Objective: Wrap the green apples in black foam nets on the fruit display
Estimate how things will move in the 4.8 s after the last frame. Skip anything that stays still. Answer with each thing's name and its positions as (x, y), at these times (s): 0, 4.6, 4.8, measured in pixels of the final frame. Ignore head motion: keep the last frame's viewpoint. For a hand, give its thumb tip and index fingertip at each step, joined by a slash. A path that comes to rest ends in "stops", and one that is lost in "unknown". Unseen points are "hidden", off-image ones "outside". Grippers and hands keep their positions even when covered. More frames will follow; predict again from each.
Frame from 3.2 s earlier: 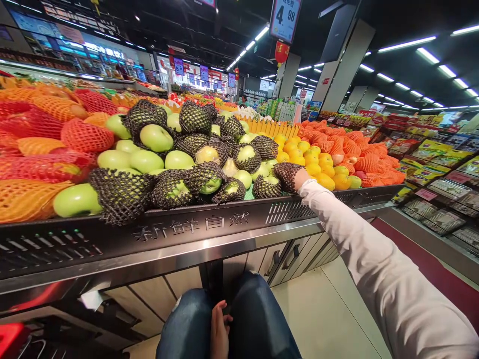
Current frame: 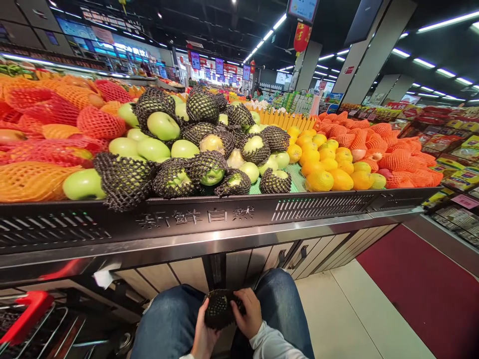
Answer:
green apple: (220, 309) (228, 301) (227, 301)
right hand: (234, 304)/(231, 296) (225, 324)/(227, 284) (226, 322)/(226, 285)

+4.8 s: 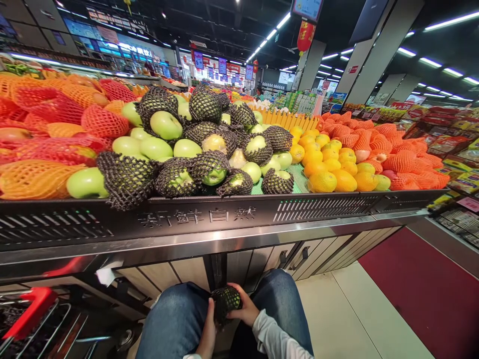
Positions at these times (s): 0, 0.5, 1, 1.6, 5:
green apple: (228, 301) (229, 304) (237, 299) (326, 171) (291, 169)
black foam net: (225, 303) (226, 305) (232, 301) (322, 170) (291, 169)
right hand: (227, 322)/(227, 285) (224, 340)/(225, 291) (234, 316)/(236, 288) (314, 181)/(337, 160) unknown

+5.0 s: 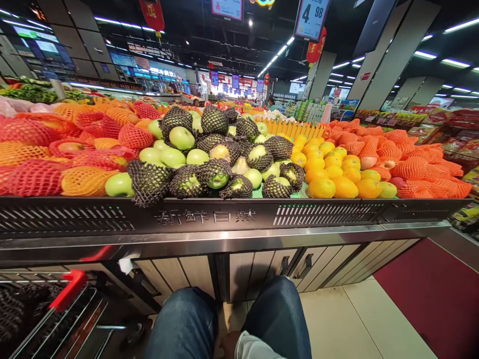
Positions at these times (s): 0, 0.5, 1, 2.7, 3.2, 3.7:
black foam net: hidden hidden hidden (232, 303) (231, 307) (298, 213)

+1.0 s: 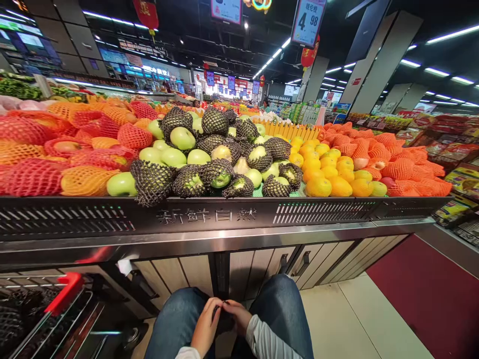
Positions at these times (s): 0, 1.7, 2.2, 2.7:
black foam net: hidden (232, 301) (231, 305) (298, 210)
left hand: (224, 306)/(225, 309) (231, 315)/(230, 316) (236, 322)/(235, 320) (235, 340)/(236, 337)

